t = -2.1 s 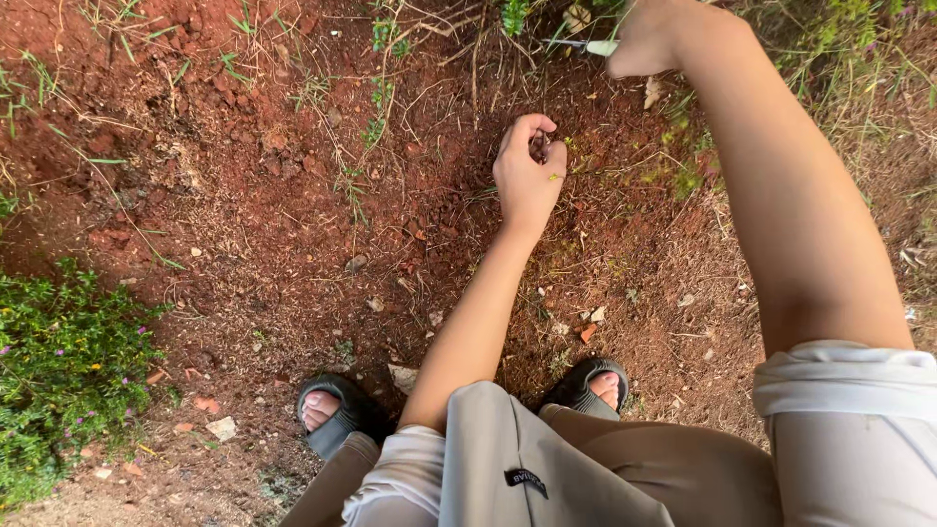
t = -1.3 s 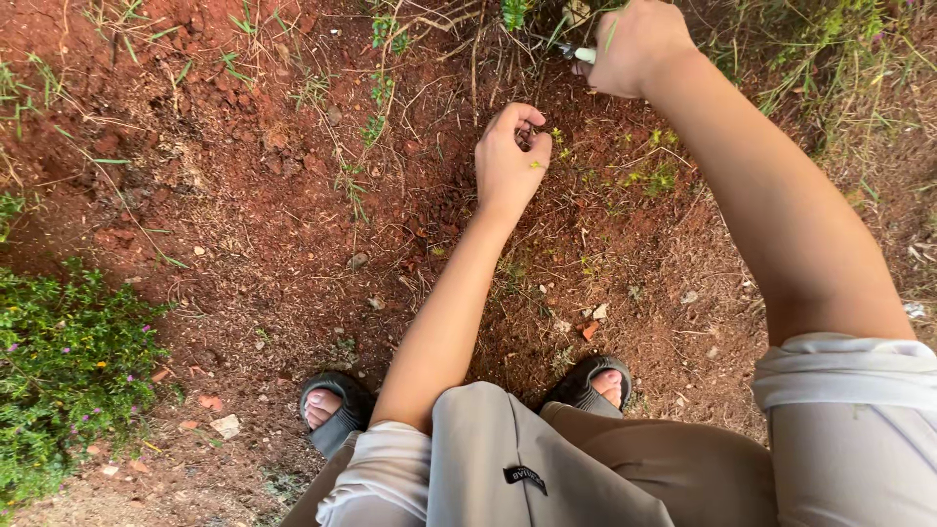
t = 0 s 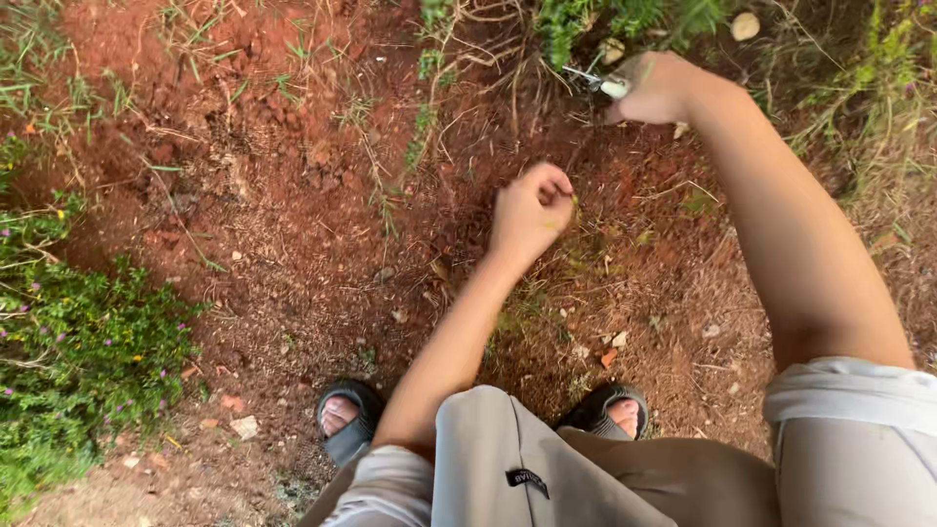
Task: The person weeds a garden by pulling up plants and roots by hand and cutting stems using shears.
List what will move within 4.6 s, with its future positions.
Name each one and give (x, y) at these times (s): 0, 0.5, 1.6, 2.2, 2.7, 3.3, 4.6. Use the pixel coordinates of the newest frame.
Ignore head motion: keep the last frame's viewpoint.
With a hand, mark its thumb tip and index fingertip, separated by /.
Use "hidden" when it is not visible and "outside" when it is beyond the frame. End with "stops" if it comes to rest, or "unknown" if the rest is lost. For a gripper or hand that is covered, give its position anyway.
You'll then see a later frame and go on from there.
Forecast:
white-handled pruning shears: (605, 85) (601, 92) (629, 180) (667, 235) (701, 214) (661, 263) (483, 212)
left hand: (563, 196)/(565, 190) (521, 206)/(519, 194) (523, 269)/(524, 264) (750, 438)/(771, 407) (532, 232)/(524, 193) (522, 267)/(515, 235) (386, 278)/(395, 230)
right hand: (609, 116)/(634, 101) (592, 112)/(643, 113) (622, 217)/(643, 202) (646, 260)/(675, 238) (675, 205)/(669, 208) (641, 267)/(634, 257) (459, 229)/(442, 207)

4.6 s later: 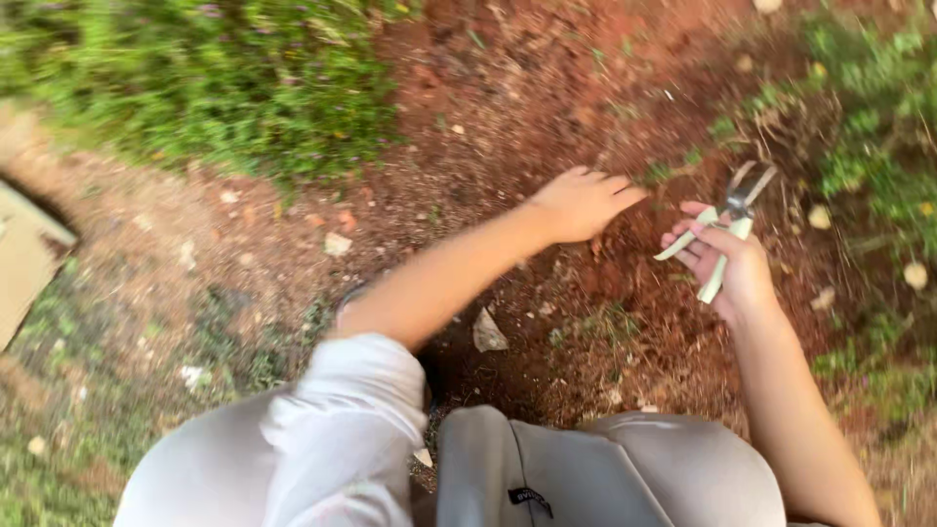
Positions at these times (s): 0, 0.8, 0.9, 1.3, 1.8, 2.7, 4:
white-handled pruning shears: (725, 228) (425, 105) (390, 92) (388, 66) (379, 92) (374, 60) outside
left hand: (595, 219)/(638, 195) (382, 141)/(377, 136) (375, 123)/(372, 130) (346, 124)/(345, 128) (263, 169)/(275, 168) (196, 59)/(184, 31) (100, 67)/(101, 62)
right hand: (701, 226)/(691, 206) (408, 88)/(408, 98) (374, 91)/(385, 99) (381, 86)/(382, 85) (383, 122)/(380, 112) (373, 79)/(392, 67) outside

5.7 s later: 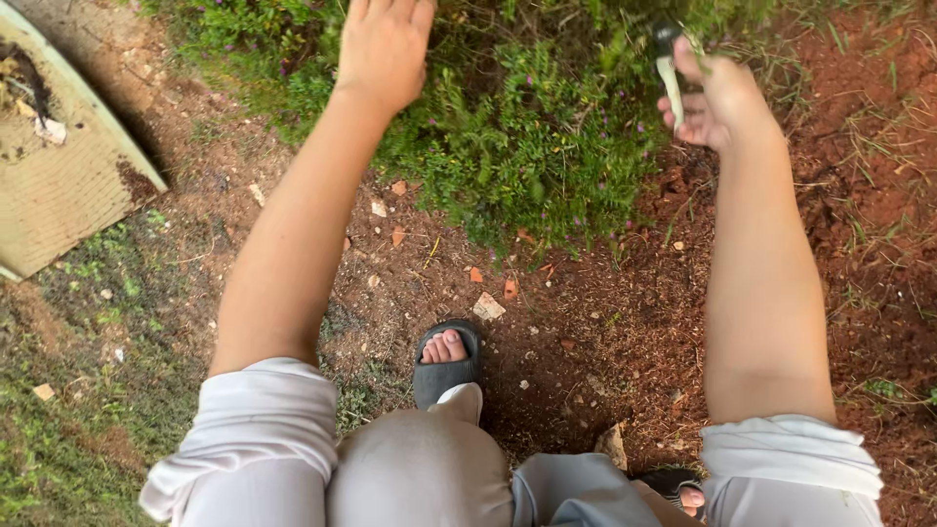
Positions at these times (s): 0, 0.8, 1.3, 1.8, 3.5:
white-handled pruning shears: (671, 67) (506, 273) (609, 149) (610, 305) (579, 322)
right hand: (677, 43)/(662, 71) (503, 287)/(525, 273) (605, 165)/(632, 154) (611, 331)/(614, 281) (590, 82)/(606, 76)

